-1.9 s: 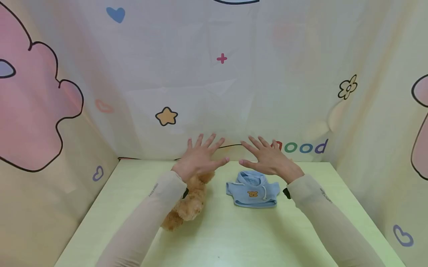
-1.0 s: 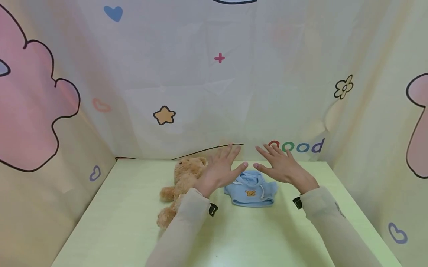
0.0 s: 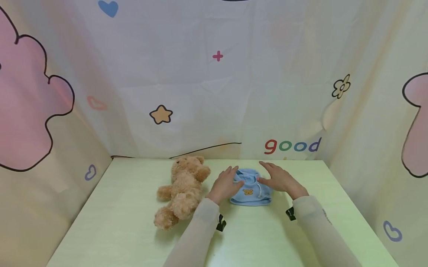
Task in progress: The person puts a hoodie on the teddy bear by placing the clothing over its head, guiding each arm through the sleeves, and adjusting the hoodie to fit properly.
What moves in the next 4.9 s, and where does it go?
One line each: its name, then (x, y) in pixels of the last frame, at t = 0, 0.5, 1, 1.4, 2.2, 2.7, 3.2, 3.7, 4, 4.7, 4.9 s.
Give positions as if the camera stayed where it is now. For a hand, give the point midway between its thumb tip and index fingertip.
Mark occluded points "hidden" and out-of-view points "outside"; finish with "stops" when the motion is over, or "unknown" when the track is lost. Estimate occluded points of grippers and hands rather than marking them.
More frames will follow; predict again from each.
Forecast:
small light blue hoodie: (249, 188) (249, 188) (248, 188) (249, 189) (256, 175) (260, 162) (246, 152) (224, 145) (211, 142) (187, 150) (182, 156)
left hand: (241, 170) (234, 176) (233, 180) (235, 180) (240, 168) (244, 157) (231, 145) (210, 137) (197, 135) (173, 141) (170, 146)
right hand: (258, 168) (258, 175) (260, 181) (261, 179) (268, 163) (272, 149) (261, 139) (243, 133) (230, 132) (207, 138) (203, 142)

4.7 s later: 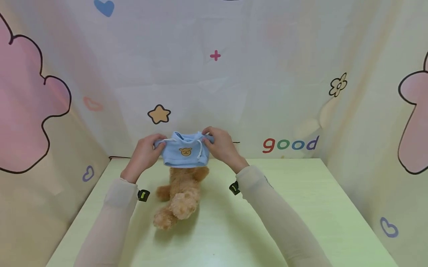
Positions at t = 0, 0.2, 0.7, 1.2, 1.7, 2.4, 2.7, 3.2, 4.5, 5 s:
brown teddy bear: (182, 190) (182, 190) (182, 190) (182, 190) (183, 196) (189, 195) (196, 196) (218, 196) (225, 200) (226, 199)
small light blue hoodie: (185, 150) (181, 156) (180, 172) (181, 174) (182, 174) (189, 175) (196, 173) (218, 171) (226, 176) (226, 176)
left hand: (172, 141) (168, 146) (168, 166) (171, 176) (173, 182) (175, 180) (181, 178) (200, 175) (208, 181) (209, 180)
right hand: (206, 137) (201, 141) (198, 154) (199, 159) (200, 163) (207, 165) (214, 164) (234, 164) (242, 172) (243, 172)

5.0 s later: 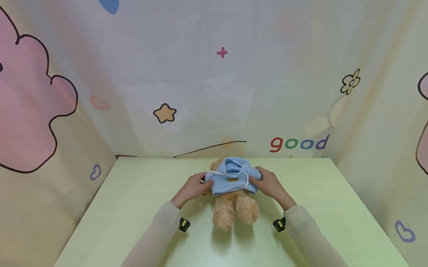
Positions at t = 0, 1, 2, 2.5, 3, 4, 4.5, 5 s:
brown teddy bear: (233, 200) (225, 194) stops
small light blue hoodie: (233, 176) (229, 175) (230, 171) (229, 166) (225, 158) (221, 142) (220, 147) (222, 148)
left hand: (215, 179) (224, 187) (218, 176) (219, 168) (217, 156) (215, 145) (214, 150) (218, 148)
right hand: (250, 172) (242, 175) (243, 176) (243, 168) (240, 152) (232, 142) (231, 146) (233, 146)

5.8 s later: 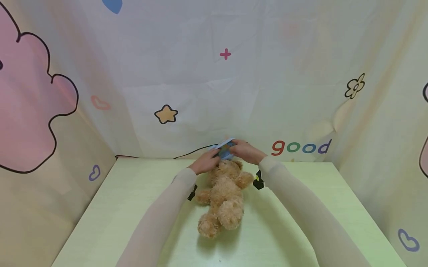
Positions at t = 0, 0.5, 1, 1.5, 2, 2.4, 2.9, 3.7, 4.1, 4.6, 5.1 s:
brown teddy bear: (224, 197) (224, 197) (225, 194) (227, 194) (229, 195) (231, 194) (231, 195) (233, 195) stops
small light blue hoodie: (225, 150) (225, 154) (226, 157) (227, 159) (228, 159) (229, 160) (230, 160) (229, 161) (230, 163) stops
left hand: (223, 151) (221, 162) (221, 172) (220, 169) (220, 167) (221, 167) (224, 168) (222, 173) (228, 173) (228, 176) (221, 169)
right hand: (231, 144) (231, 161) (233, 166) (237, 167) (238, 167) (241, 167) (239, 168) (241, 173) (240, 173) (242, 178) (245, 178)

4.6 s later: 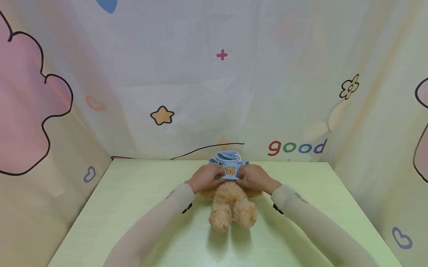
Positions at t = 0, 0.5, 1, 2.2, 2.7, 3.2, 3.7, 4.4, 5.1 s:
brown teddy bear: (231, 197) (232, 197) (231, 197) (226, 194) (227, 196) (231, 200) (230, 198) (231, 201) (233, 208)
left hand: (225, 177) (218, 170) (217, 178) (224, 170) (227, 173) (231, 175) (219, 165) (220, 168) (224, 172)
right hand: (239, 178) (242, 179) (235, 180) (227, 180) (247, 171) (233, 158) (233, 162) (236, 167) (238, 171)

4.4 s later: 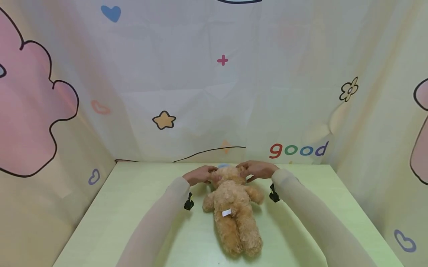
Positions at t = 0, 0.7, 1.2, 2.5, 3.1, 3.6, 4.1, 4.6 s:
small light blue hoodie: (225, 166) (228, 168) (229, 167) (230, 170) (232, 173) stops
left hand: (222, 170) (226, 175) (226, 175) (224, 175) (225, 182) (224, 173) (223, 177) (220, 177)
right hand: (238, 170) (239, 174) (240, 175) (238, 173) (241, 182) (239, 174) stops

